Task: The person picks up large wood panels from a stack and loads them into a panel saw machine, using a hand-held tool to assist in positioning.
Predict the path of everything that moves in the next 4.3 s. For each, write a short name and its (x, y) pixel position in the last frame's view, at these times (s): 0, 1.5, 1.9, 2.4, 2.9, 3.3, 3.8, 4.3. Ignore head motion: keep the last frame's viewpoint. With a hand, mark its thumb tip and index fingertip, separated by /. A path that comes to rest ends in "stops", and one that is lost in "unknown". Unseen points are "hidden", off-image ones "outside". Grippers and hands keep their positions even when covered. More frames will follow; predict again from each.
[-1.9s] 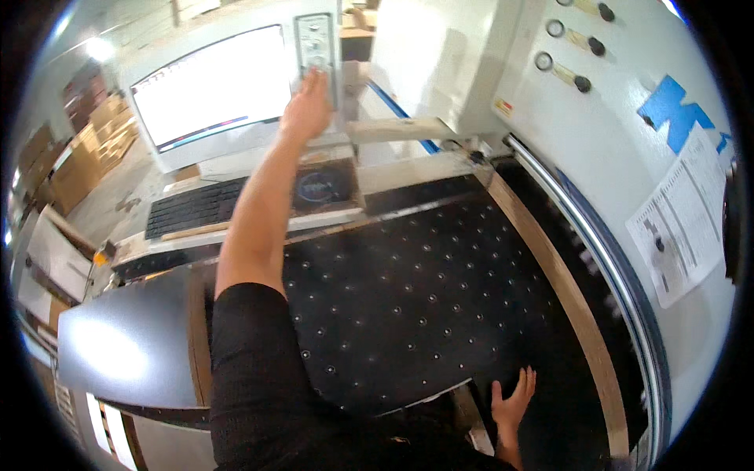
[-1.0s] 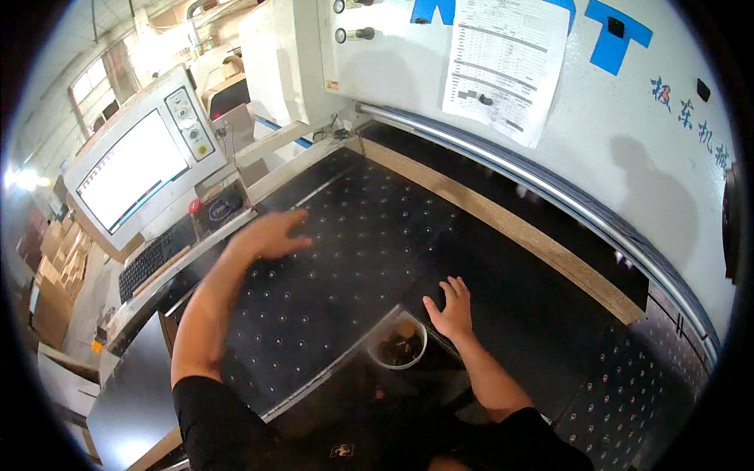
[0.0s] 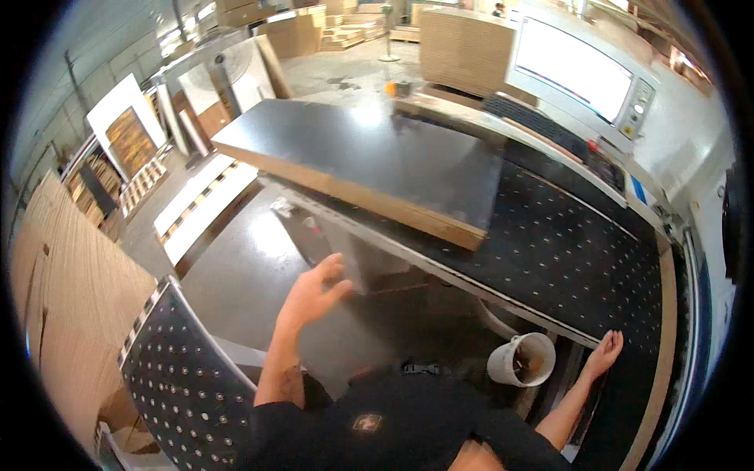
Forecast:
left hand: (351, 287)/(342, 257) (186, 247)/(176, 247) (150, 266)/(142, 272) (95, 300)/(92, 314) (46, 347)/(55, 372) unknown
right hand: (611, 333)/(619, 330) (211, 165)/(200, 159) (170, 186)/(162, 185) (116, 214)/(111, 219) (62, 242)/(59, 248) (64, 250)/(64, 256) (88, 248)/(90, 256) (59, 250)/(52, 252)

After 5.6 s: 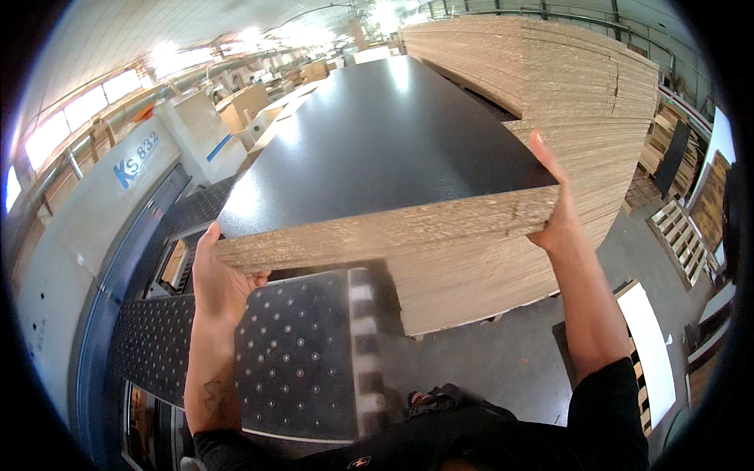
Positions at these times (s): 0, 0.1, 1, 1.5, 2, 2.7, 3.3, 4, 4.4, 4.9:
bundle of black laminated chipboard panels: (383, 141) (379, 154) (371, 146) (372, 150) (375, 158) (382, 134) (337, 198) (197, 279) (180, 283) (192, 296)
left hand: (207, 223)/(246, 231) (197, 246)/(243, 249) (215, 246)/(253, 230) (213, 251)/(248, 231) (199, 247)/(237, 229) (240, 213)/(272, 203) (146, 283)/(161, 280) (109, 288)/(115, 286) (109, 288)/(120, 282) (117, 319)/(131, 301)
right hand: (538, 140)/(508, 150) (546, 158)/(520, 160) (587, 172)/(558, 170) (587, 173)/(561, 172) (615, 199)/(580, 174) (586, 173)/(582, 154) (567, 342)/(554, 248) (192, 421)/(208, 384) (159, 398)/(177, 369) (194, 431)/(205, 389)

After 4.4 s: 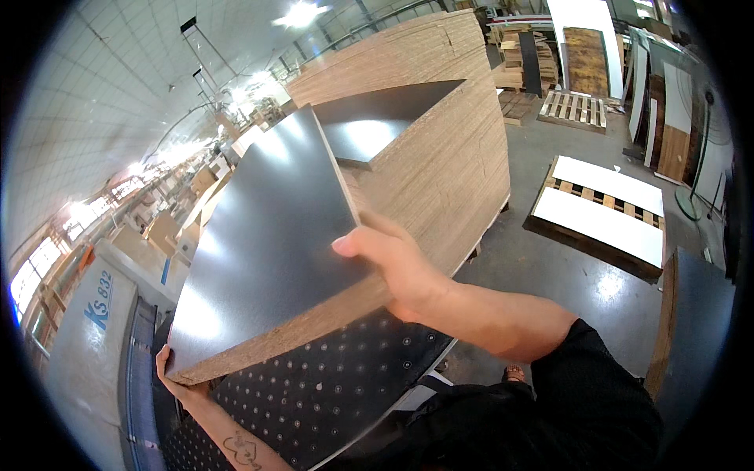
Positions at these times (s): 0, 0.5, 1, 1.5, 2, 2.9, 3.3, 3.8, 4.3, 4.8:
bundle of black laminated chipboard panels: (273, 235) (291, 234) (293, 224) (293, 221) (256, 265) (279, 292) (285, 298) (283, 298) (271, 316) (297, 324)
left hand: (162, 347)/(172, 337) (186, 372)/(195, 345) (185, 371)/(191, 340) (207, 367)/(211, 341) (250, 392)/(247, 371) (279, 389)/(270, 374) (325, 389)/(286, 374) (338, 408)/(296, 382) (345, 386)/(307, 362) (364, 370)/(318, 346)
right hand: (342, 238)/(335, 228) (391, 226)/(368, 218) (404, 201)/(375, 194) (363, 192)/(348, 190) (311, 232)/(303, 217) (388, 290)/(379, 278) (381, 317)/(384, 286) (398, 341)/(394, 310) (417, 322)/(406, 296) (428, 282)/(429, 261)

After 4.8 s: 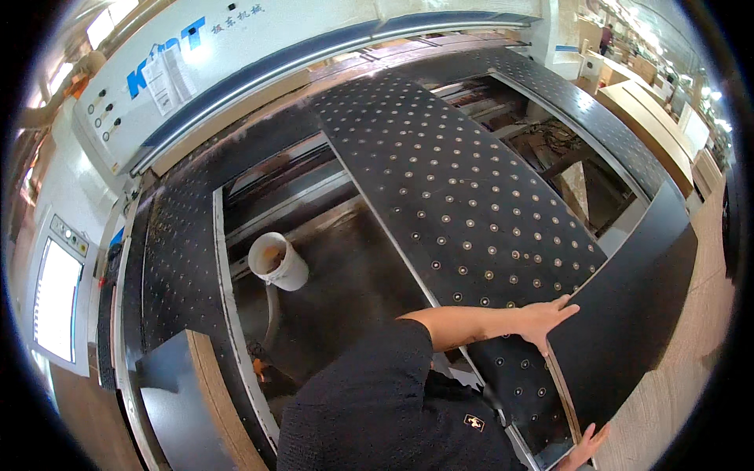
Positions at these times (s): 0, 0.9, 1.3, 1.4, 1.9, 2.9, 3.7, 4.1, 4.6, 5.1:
yellow air blow gun: hidden outside outside outside (95, 400) (135, 269) (144, 275) (150, 283) (162, 298) (162, 331)
left hand: (540, 355)/(578, 304) (165, 409)/(152, 404) outside outside (109, 406)/(102, 395) (149, 272)/(142, 274) (161, 275)/(155, 275) (168, 283)/(162, 281) (185, 303)/(176, 293) (184, 331)/(180, 326)
right hand: (592, 425)/(607, 424) (457, 383)/(461, 381) (436, 343)/(441, 344) (426, 335)/(430, 335) (407, 337)/(412, 332) (432, 335)/(435, 335) (427, 340)/(431, 341) (420, 341)/(425, 341) (419, 341)/(426, 341) (409, 331)/(411, 331)

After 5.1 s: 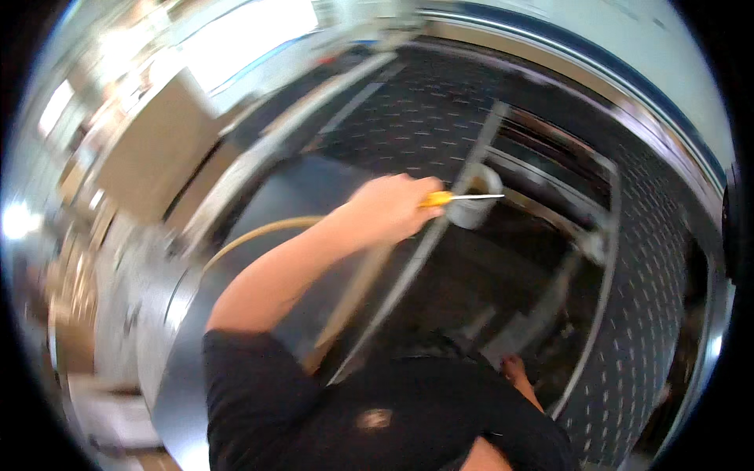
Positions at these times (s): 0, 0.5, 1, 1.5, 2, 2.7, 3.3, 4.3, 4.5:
yellow air blow gun: (437, 199) (146, 241) (159, 259) hidden hidden (168, 265) stops
black laminated cut panels: (283, 300) (283, 300) (283, 300) (283, 300) (283, 300) (283, 300) (283, 300) (239, 405) (236, 408)
left hand: (435, 211)/(428, 198) (168, 230)/(161, 222) (168, 252)/(161, 247) (174, 219)/(152, 234) (249, 219)/(238, 190) (190, 375)/(182, 352) outside/(277, 465) outside/(237, 470) outside
right hand: (501, 357)/(500, 358) (510, 343)/(512, 348) (491, 365)/(498, 363) (475, 440)/(470, 441) (455, 466)/(450, 462) (471, 443)/(466, 443) (232, 281)/(236, 260) (208, 297)/(235, 281) (209, 313)/(238, 294)

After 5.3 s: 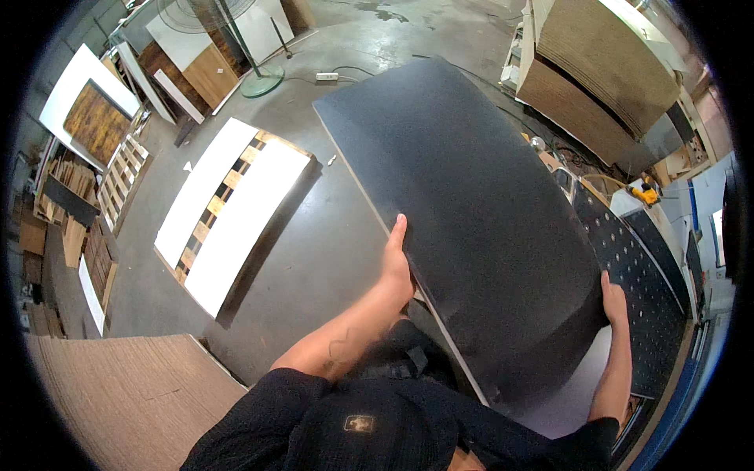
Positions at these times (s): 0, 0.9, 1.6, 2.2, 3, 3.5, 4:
black laminated cut panels: (477, 224) (433, 231) (291, 164) (262, 168) (252, 168) (248, 163) (257, 174)
left hand: (401, 216)/(429, 223) (333, 211)/(364, 220) (209, 172)/(233, 171) (206, 181)/(221, 179) (209, 167)/(221, 177) (208, 174)/(209, 187) (227, 184)/(230, 196)
right hand: (605, 273)/(603, 292) (586, 273)/(580, 286) (389, 124)/(404, 147) (309, 141)/(318, 153) (289, 147)/(300, 156) (281, 144)/(295, 151) (323, 170)/(342, 176)

